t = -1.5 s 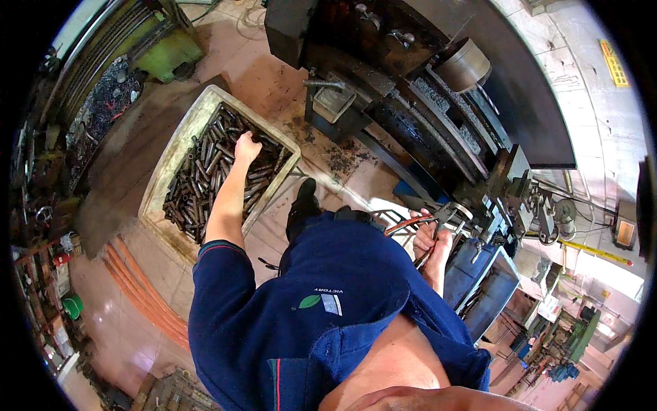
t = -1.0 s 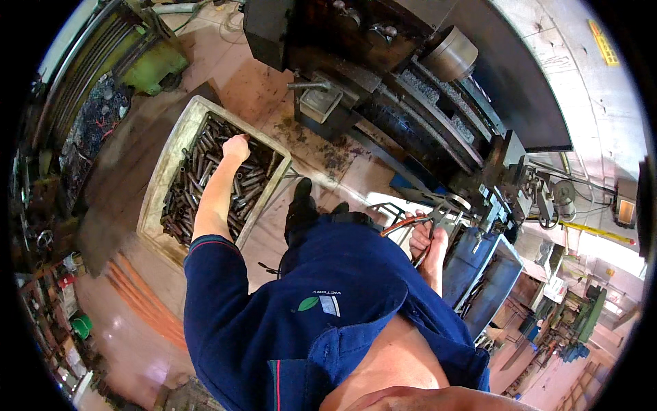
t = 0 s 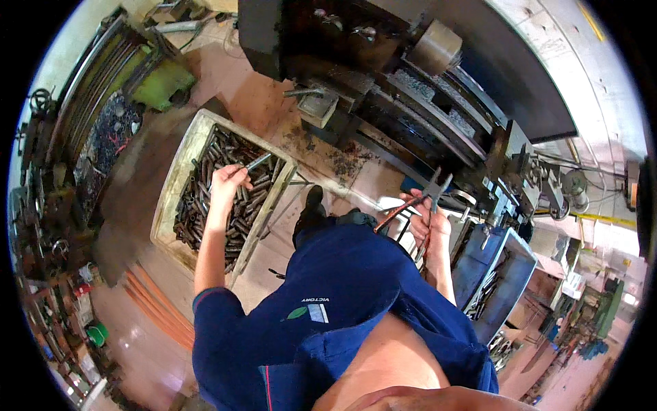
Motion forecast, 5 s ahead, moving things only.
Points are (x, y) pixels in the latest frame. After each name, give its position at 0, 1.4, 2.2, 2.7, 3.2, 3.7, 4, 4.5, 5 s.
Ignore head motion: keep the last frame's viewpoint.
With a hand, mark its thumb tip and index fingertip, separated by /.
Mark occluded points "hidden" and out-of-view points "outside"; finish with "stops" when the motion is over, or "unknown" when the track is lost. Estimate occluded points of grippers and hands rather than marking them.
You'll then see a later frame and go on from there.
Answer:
red-handled pliers: (426, 199) (437, 176) (476, 130) (469, 113) (459, 105) (453, 100) (453, 99) (460, 107) (456, 97)
short metal rod: (257, 162) (443, 150) (486, 110) (475, 93) (464, 85) (457, 78) (456, 76) (464, 86) (461, 77)
left hand: (245, 170)/(248, 171) (390, 169)/(398, 157) (462, 173)/(462, 160) (456, 157)/(453, 150) (447, 148)/(444, 142) (441, 146)/(439, 142) (443, 146)/(441, 142) (447, 153)/(444, 145) (445, 142)/(439, 140)
right hand: (427, 210)/(415, 193) (420, 187)/(426, 178) (468, 136)/(468, 130) (461, 119)/(462, 116) (449, 112)/(451, 110) (445, 107)/(447, 107) (445, 107)/(446, 106) (452, 112)/(452, 114) (446, 103)/(445, 102)

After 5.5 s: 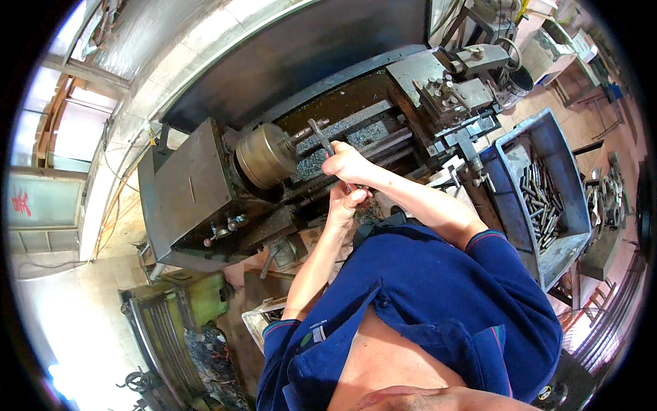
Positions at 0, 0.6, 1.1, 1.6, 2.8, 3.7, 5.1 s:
red-handled pliers: (327, 148) (328, 149) (343, 143) (371, 134) (514, 200) (419, 236) (357, 275)
short metal rod: (309, 130) (309, 131) (325, 124) (356, 111) hidden hidden hidden
left hand: (365, 191)/(366, 183) (366, 195)/(365, 186) (373, 190)/(374, 183) (389, 189)/(386, 178) (429, 237)/(428, 218) (306, 313)/(302, 311) (310, 295)/(316, 290)
right hand: (329, 165)/(331, 162) (332, 167)/(334, 161) (340, 162)/(344, 156) (362, 152)/(365, 148) (522, 192)/(515, 181) (427, 235)/(405, 229) (376, 295)/(366, 282)

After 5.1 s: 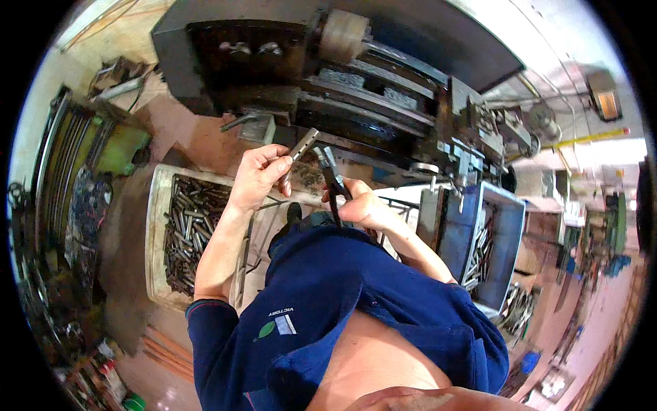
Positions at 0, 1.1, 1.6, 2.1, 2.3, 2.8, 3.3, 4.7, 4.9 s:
red-handled pliers: (333, 180) (361, 184) (411, 138) (414, 106) (414, 97) (393, 81) (384, 79) (386, 78) (389, 81)
short metal rod: (302, 146) (351, 161) (414, 114) (418, 83) (416, 75) (391, 62) (382, 60) (384, 59) (389, 61)
left hand: (287, 158)/(293, 161) (341, 154)/(340, 164) (386, 171)/(388, 162) (408, 152)/(409, 137) (413, 140)/(410, 133) (393, 130)/(392, 128) stops
right hand: (340, 210)/(331, 197) (352, 209)/(354, 196) (396, 148)/(400, 142) (403, 114)/(405, 106) (402, 105)/(404, 100) (382, 93)/(385, 91) stops

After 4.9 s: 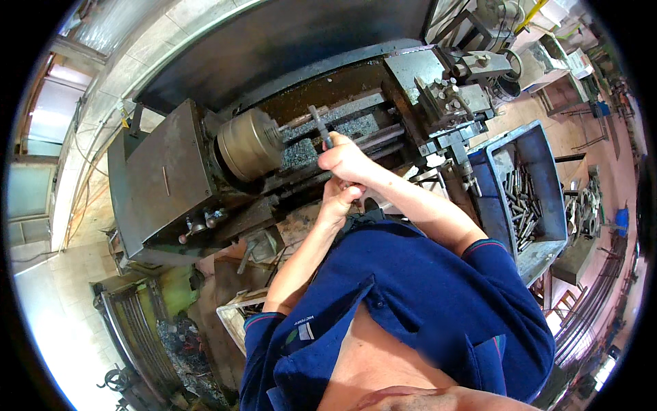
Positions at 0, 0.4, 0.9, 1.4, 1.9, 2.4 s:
red-handled pliers: (325, 137) (319, 137) (315, 137) (319, 135) (410, 171) (475, 209)
short metal rod: (308, 117) (301, 120) (298, 120) (299, 118) (411, 137) hidden
left hand: (360, 187)/(360, 181) (357, 187)/(356, 178) (356, 185)/(352, 178) (358, 184)/(357, 178) (411, 228)/(403, 198) (408, 236)/(398, 218)
right hand: (323, 159)/(328, 150) (319, 159)/(324, 152) (316, 158)/(319, 152) (319, 154)/(324, 150) (399, 194)/(400, 169) (494, 211)/(490, 198)

